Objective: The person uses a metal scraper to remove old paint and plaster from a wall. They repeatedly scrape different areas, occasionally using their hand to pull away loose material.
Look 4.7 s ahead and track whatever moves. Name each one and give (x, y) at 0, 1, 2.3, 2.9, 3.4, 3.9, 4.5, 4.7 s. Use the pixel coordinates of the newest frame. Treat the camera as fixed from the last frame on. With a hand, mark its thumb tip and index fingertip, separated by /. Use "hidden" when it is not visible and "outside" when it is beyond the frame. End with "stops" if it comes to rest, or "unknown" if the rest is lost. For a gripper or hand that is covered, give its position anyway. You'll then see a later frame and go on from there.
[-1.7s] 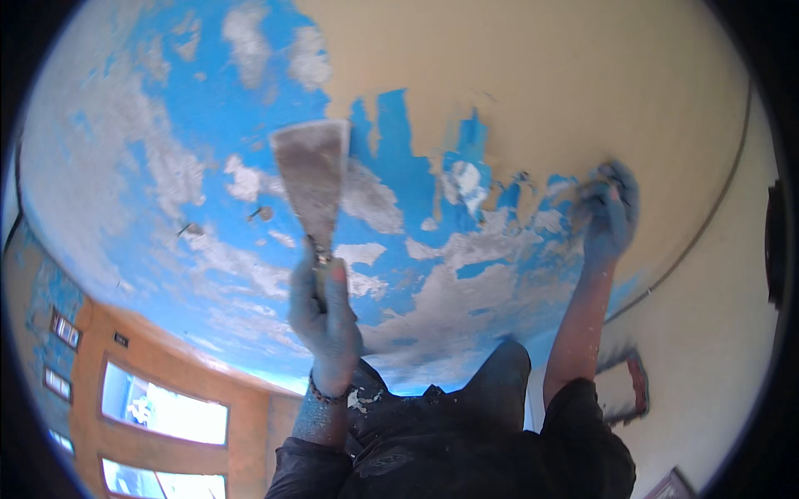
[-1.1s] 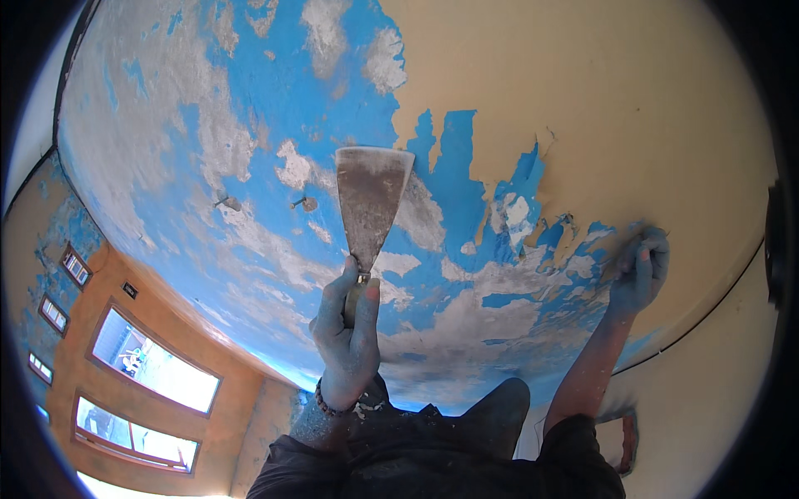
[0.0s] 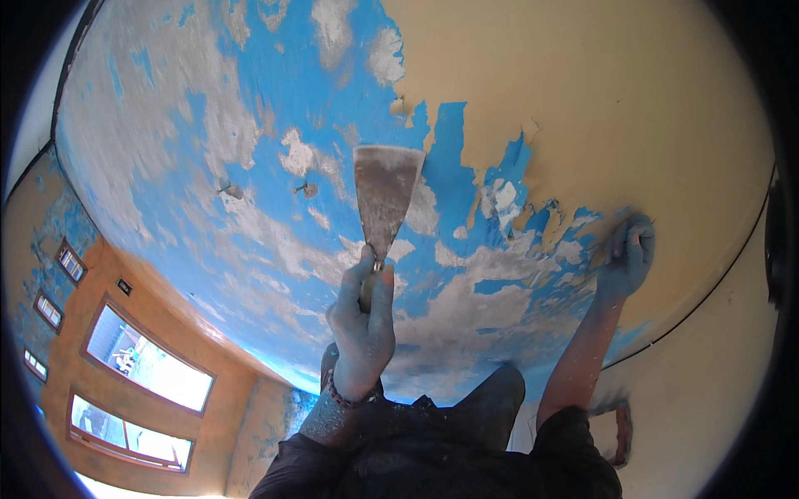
metal paint scraper: (382, 218) (376, 162) (360, 184) (350, 96) (352, 63) (367, 3) outside (367, 17)
left hand: (382, 263)/(370, 244) (387, 198)/(366, 189) (372, 230)/(356, 221) (358, 154)/(343, 145) (359, 113)/(348, 122) (368, 50)/(357, 64) outside (375, 56)/(356, 30)
right hand: (636, 234)/(630, 233) (638, 236)/(630, 238) (637, 241)/(629, 243) (638, 240)/(631, 244) (641, 241)/(630, 249) stops

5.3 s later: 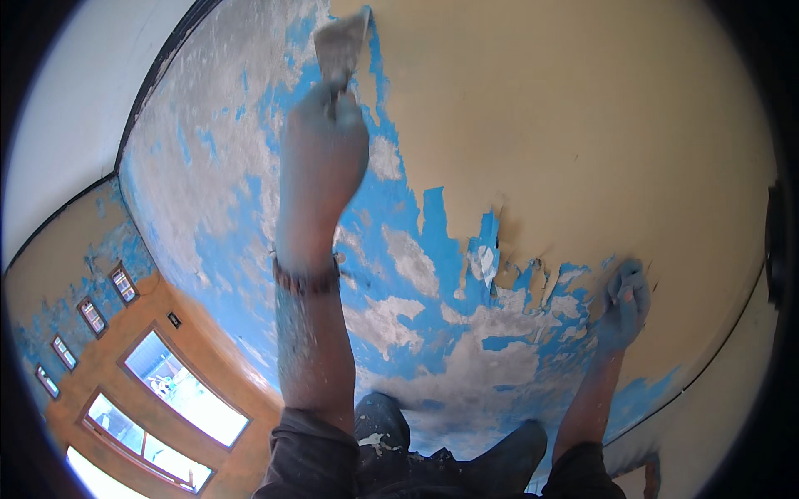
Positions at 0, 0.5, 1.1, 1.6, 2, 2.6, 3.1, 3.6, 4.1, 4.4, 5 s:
metal paint scraper: (338, 65) (338, 56) (333, 38) outside (339, 13) outside outside outside hidden hidden hidden
left hand: (341, 97)/(344, 86) (344, 90)/(345, 80) (339, 57)/(338, 47) (347, 24)/(347, 19) (339, 33)/(342, 29) (348, 12)/(347, 10) outside outside outside outside outside

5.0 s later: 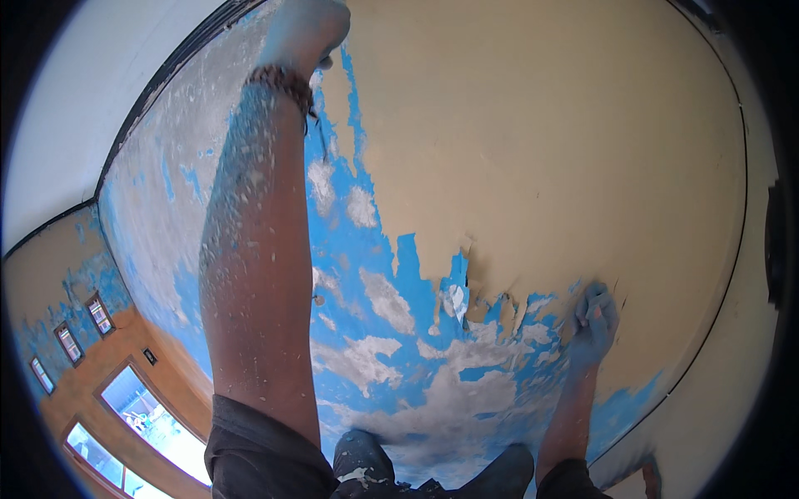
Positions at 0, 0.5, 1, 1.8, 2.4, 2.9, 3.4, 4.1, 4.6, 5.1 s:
metal paint scraper: hidden (330, 1) (302, 2) (342, 237) (338, 218) (331, 179) (332, 189) (342, 200) (389, 296) (401, 311)
left hand: (323, 31)/(317, 35) (330, 18)/(336, 31) (295, 26)/(293, 31) (348, 285)/(349, 274) (349, 249)/(345, 236) (344, 220)/(343, 214) (342, 209)/(340, 195) (350, 223)/(350, 203) (393, 330)/(384, 320) (384, 355)/(389, 352)
right hand: (602, 306)/(594, 313) (605, 306)/(597, 313) (602, 301)/(595, 313) (607, 301)/(598, 313) (607, 300)/(602, 314) (610, 299)/(602, 312) (609, 298)/(602, 308) (608, 297)/(603, 311) (585, 322)/(593, 312) (403, 367)/(411, 334)

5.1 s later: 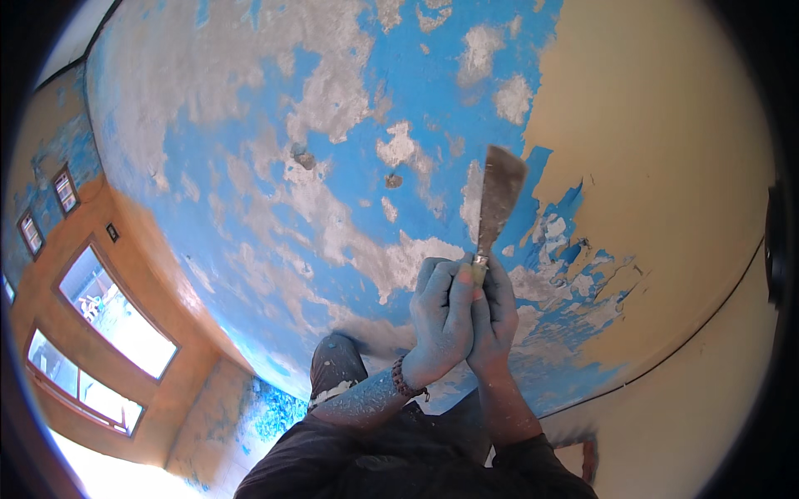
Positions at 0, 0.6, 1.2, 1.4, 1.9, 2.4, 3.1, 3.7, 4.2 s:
metal paint scraper: (491, 225) (564, 101) (551, 36) (543, 54) (560, 17) (560, 46) (579, 48) outside outside
left hand: (464, 271)/(463, 268) (392, 184)/(398, 180) (394, 175)/(388, 190) stops
right hand: (477, 288)/(489, 252) (558, 159)/(580, 130) (549, 93)/(559, 70) (543, 93)/(557, 73) (568, 72)/(581, 56) (564, 80)/(580, 63) (584, 85)/(594, 68) (587, 35)/(594, 20) outside

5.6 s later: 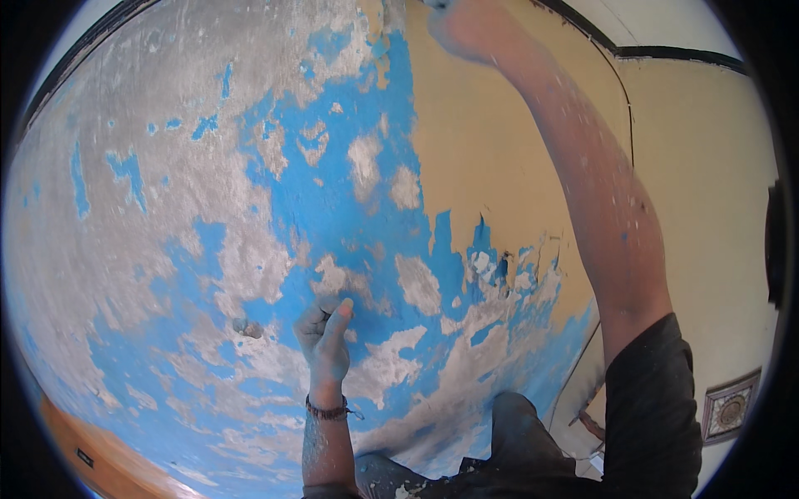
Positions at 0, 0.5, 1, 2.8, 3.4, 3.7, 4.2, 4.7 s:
metal paint scraper: (432, 2) hidden hidden hidden hidden hidden (428, 197) (403, 103)
right hand: (438, 28)/(435, 19) (431, 21)/(439, 18) outside/(432, 7) outside outside outside (452, 232)/(440, 203) (423, 156)/(417, 135)

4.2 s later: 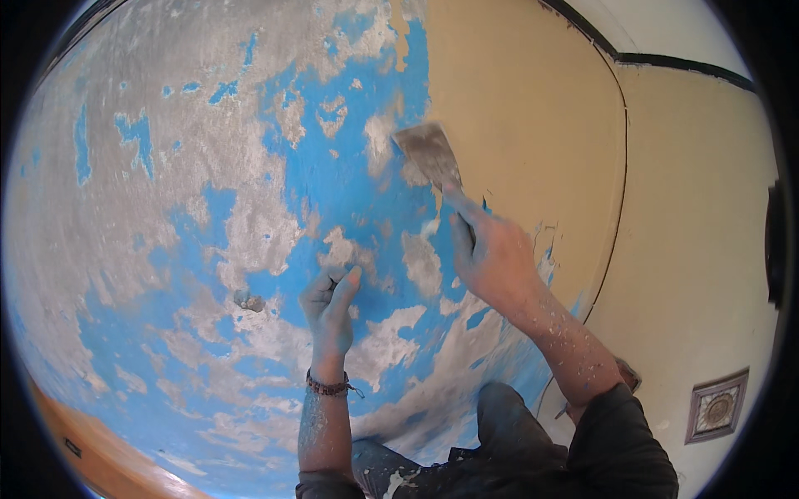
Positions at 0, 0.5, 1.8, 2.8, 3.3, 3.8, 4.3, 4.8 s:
metal paint scraper: (441, 171) (422, 81) (408, 33) (423, 37) (406, 25) (389, 15) (361, 6) hidden
right hand: (463, 205)/(452, 178) (439, 131)/(433, 112) (425, 57)/(417, 47) (438, 66)/(430, 50) (431, 15)/(437, 15) (411, 41)/(409, 36) (400, 45)/(399, 43) (381, 71)/(381, 63)

